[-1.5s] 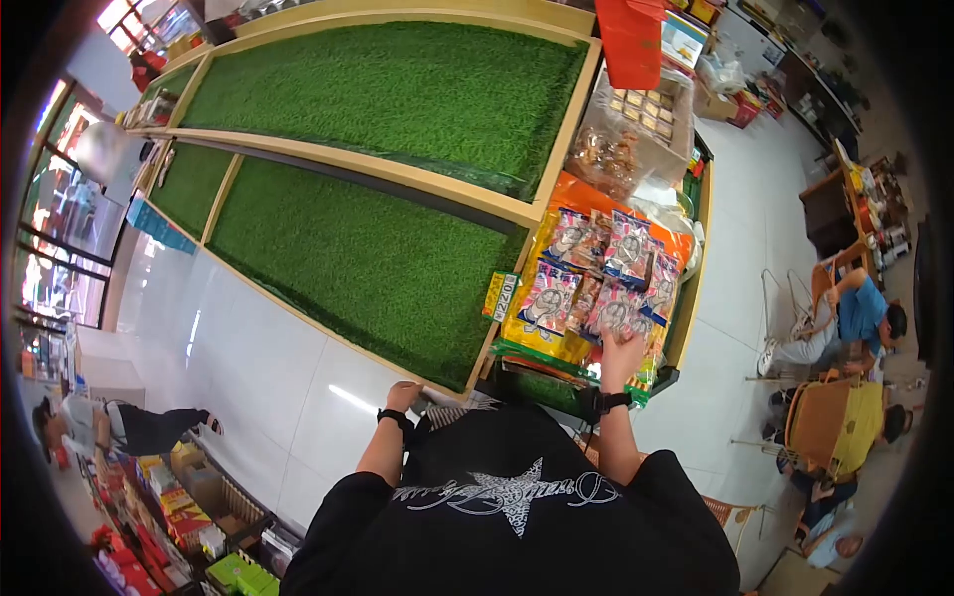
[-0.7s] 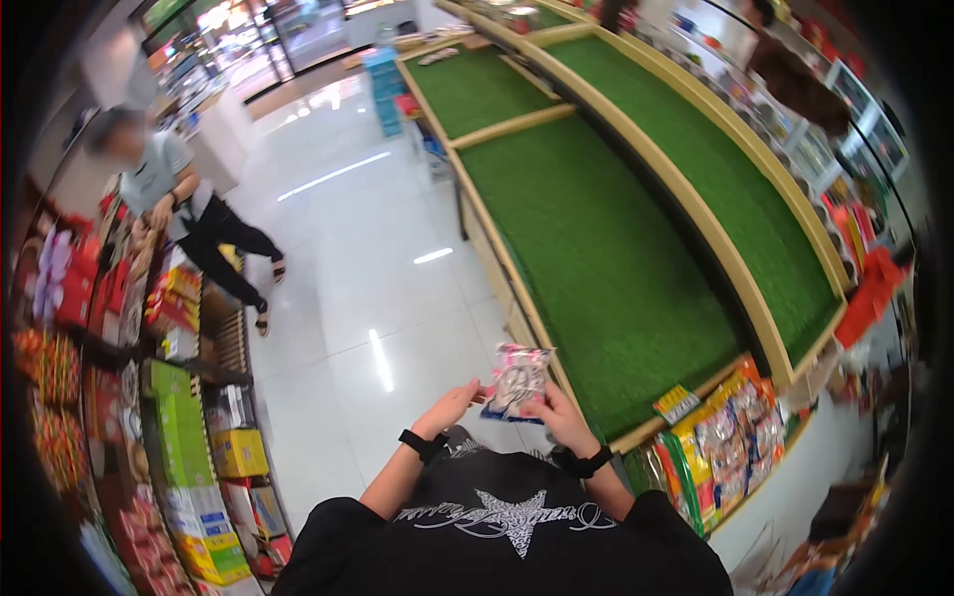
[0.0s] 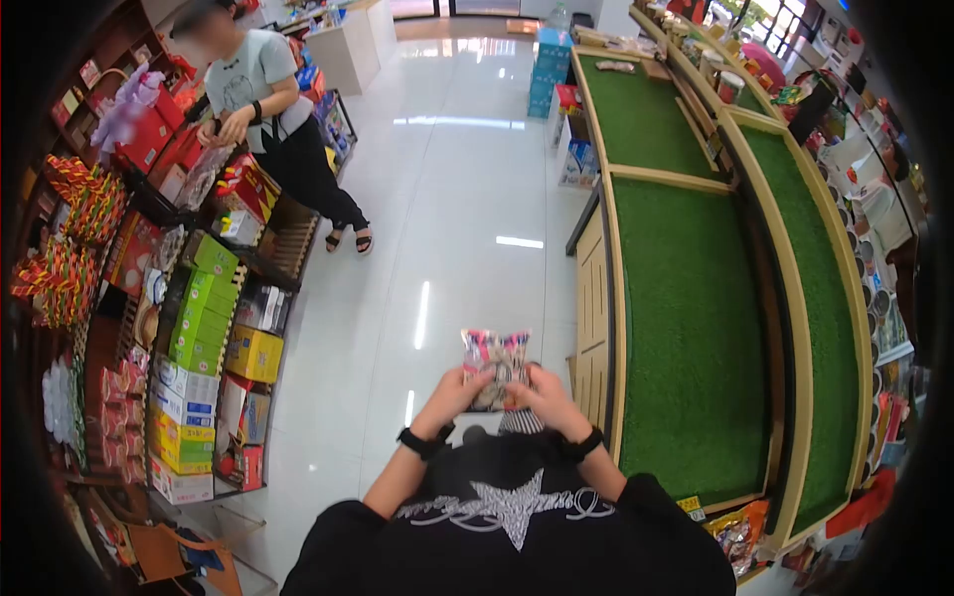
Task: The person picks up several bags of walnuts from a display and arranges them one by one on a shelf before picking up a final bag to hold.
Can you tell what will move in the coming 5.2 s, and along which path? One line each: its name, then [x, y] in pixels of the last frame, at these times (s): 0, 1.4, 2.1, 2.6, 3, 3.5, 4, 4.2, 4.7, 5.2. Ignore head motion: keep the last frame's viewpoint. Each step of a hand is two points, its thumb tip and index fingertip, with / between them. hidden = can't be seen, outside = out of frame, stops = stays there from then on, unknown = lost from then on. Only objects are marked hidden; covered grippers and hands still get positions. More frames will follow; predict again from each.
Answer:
pink and white walnut bag: [495, 368] [531, 121] [484, 98] [526, 69] [535, 64] [531, 48] [485, 33] [482, 32] [498, 18] [537, 17]
left hand: [490, 371]/[495, 377] [526, 142]/[521, 148] [484, 108]/[483, 119] [524, 78]/[521, 87] [532, 73]/[530, 81] [527, 55]/[525, 63] [482, 39]/[481, 47] [479, 39]/[478, 47] [496, 24]/[495, 31] [535, 23]/[533, 29]
right hand: [508, 386]/[508, 375] [532, 137]/[535, 136] [551, 100]/[553, 105] [579, 72]/[576, 75] [588, 72]/[587, 75] [586, 63]/[587, 69] [553, 40]/[554, 45] [546, 38]/[549, 42] [550, 22]/[552, 26] [573, 27]/[572, 27]

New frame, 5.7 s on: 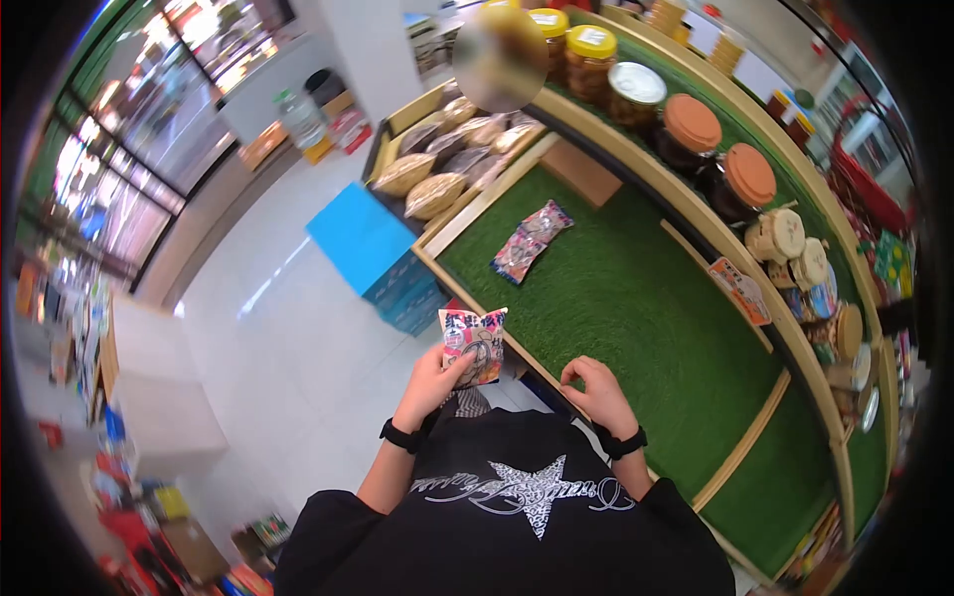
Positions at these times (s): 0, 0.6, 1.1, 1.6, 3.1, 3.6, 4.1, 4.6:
pink and white walnut bag: [473, 346] [465, 269] [500, 270] [504, 277] [510, 260] [510, 260] hidden hidden
left hand: [471, 355]/[470, 350] [463, 273]/[468, 271] [496, 273]/[499, 271] [496, 285]/[498, 258] [502, 299]/[504, 262] [610, 508]/[644, 484] [638, 595]/[675, 586] [710, 593]/[734, 587]
right hand: [557, 390]/[569, 383] [502, 337]/[514, 347] [498, 312]/[517, 307] [509, 284]/[526, 284] [564, 394]/[571, 392] outside outside outside

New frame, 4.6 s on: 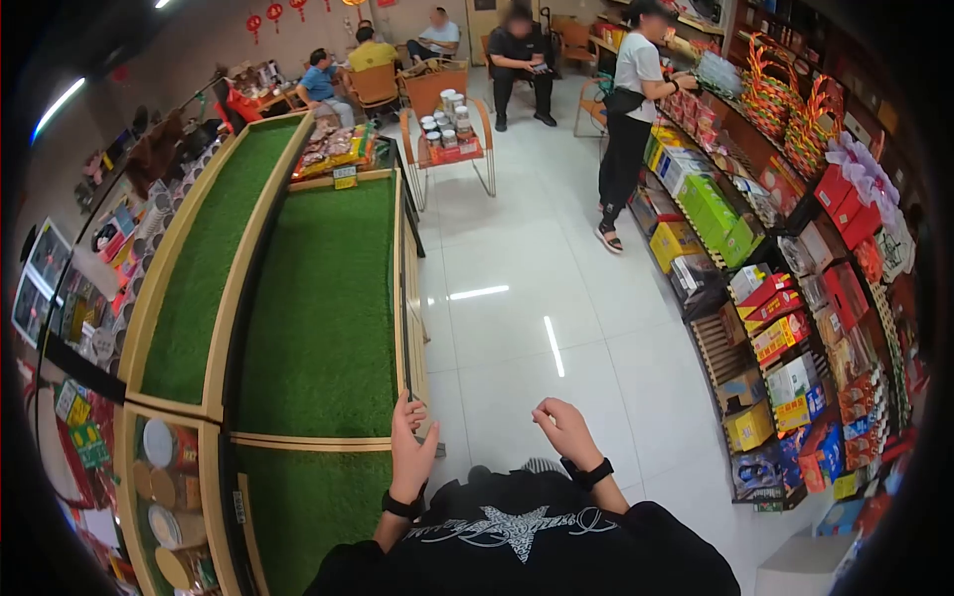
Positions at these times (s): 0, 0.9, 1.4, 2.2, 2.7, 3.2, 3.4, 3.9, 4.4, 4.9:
left hand: [436, 427]/[405, 393] [467, 268]/[440, 246] [459, 221]/[438, 200] [409, 174]/[396, 164] [429, 124]/[418, 114] [411, 117]/[402, 115] [389, 115]/[383, 113] [351, 128]/[344, 129] [339, 125]/[339, 130] [338, 127]/[340, 133]
right hand: [536, 414]/[541, 416] [572, 246]/[571, 246] [521, 212]/[524, 223] [461, 159]/[467, 167] [479, 118]/[479, 121] [453, 115]/[457, 120] [434, 108]/[435, 112] [384, 111]/[387, 113] [341, 128]/[340, 129] [337, 125]/[341, 129]

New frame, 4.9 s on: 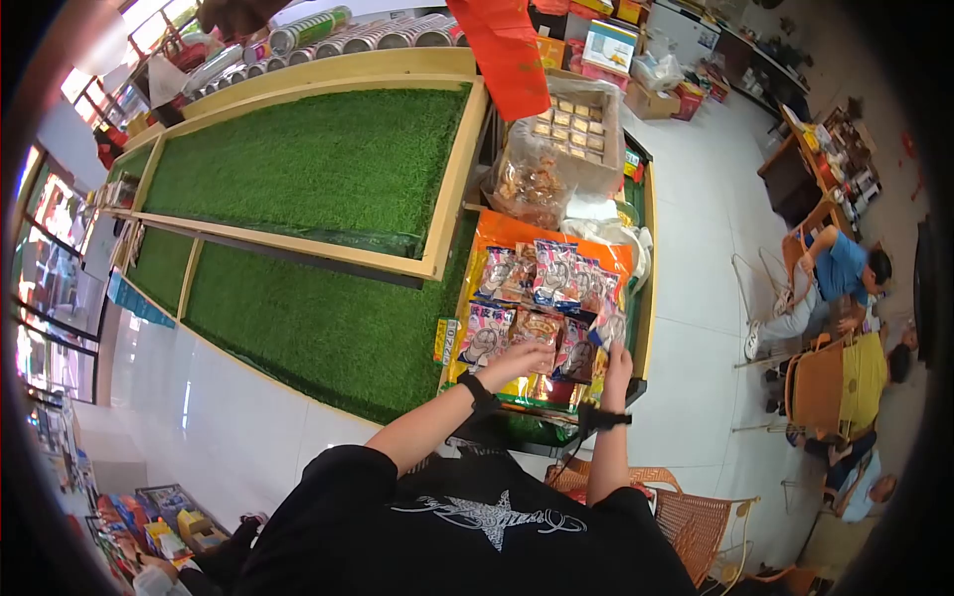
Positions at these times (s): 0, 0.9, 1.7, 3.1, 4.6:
pink and white walnut bag: [608, 323] [306, 498] [234, 517] [141, 443] [112, 357]
left hand: [550, 351]/[554, 350] [281, 526]/[291, 514] [229, 535]/[233, 529] [132, 456]/[133, 449] [103, 365]/[107, 362]
right hand: [616, 341]/[606, 351] [312, 521]/[329, 519] [227, 535]/[233, 529] [133, 453]/[135, 448] [104, 360]/[108, 357]

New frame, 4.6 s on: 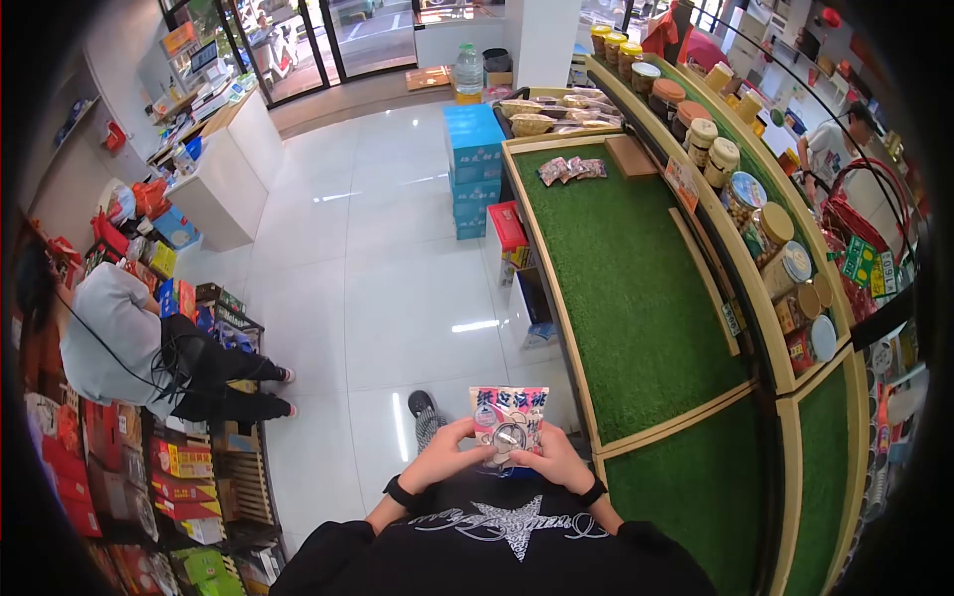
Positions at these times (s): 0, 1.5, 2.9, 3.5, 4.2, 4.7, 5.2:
pink and white walnut bag: [507, 425] [461, 148] [540, 164] [549, 166] [549, 166] [549, 166] hidden
left hand: [492, 450]/[494, 432] [446, 162]/[447, 157] [528, 164]/[544, 155] [522, 169]/[529, 161] [537, 225]/[545, 237] [491, 330]/[497, 348] [598, 406]/[593, 423]
right hand: [511, 453]/[512, 434] [466, 156]/[472, 159] [533, 169]/[547, 175] [527, 185]/[536, 197] [473, 301]/[481, 308] [379, 366]/[386, 375] [439, 449]/[443, 457]

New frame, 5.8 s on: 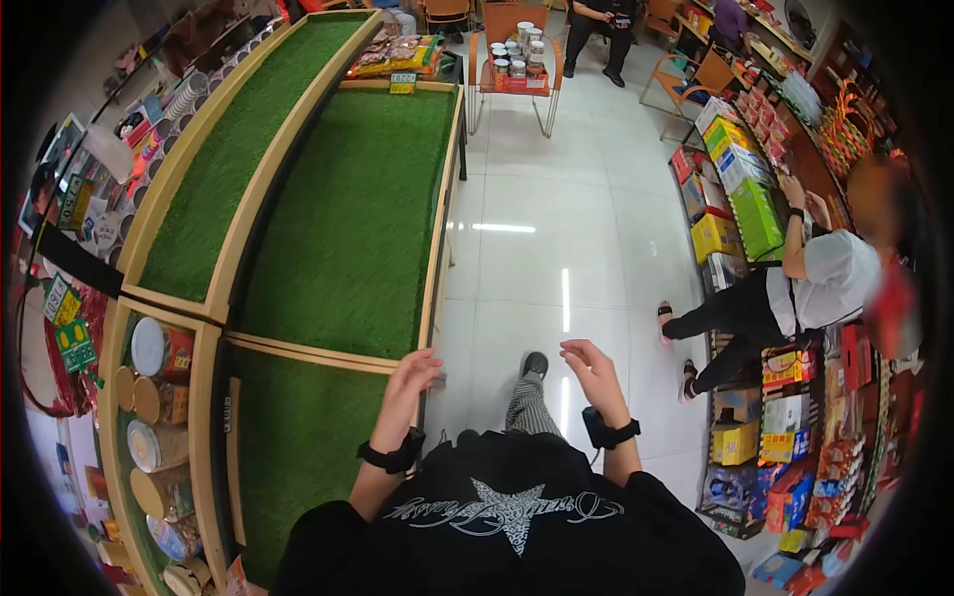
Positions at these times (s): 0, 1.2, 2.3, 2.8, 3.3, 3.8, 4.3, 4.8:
pink and white walnut bag: hidden [371, 47] [371, 47] [371, 47] [371, 47] [371, 47] [370, 51] [396, 50]
left hand: [426, 369]/[433, 353] [493, 135]/[480, 122] [493, 52]/[486, 50] [467, 40]/[467, 44] [428, 39]/[432, 42] [420, 37]/[404, 36] [384, 37]/[373, 48] [403, 45]/[400, 48]
right hand: [568, 355]/[564, 347] [635, 163]/[634, 161] [584, 55]/[587, 61] [551, 39]/[551, 36] [492, 22]/[490, 18] [425, 12]/[421, 11] [380, 44]/[376, 43] [403, 42]/[397, 46]

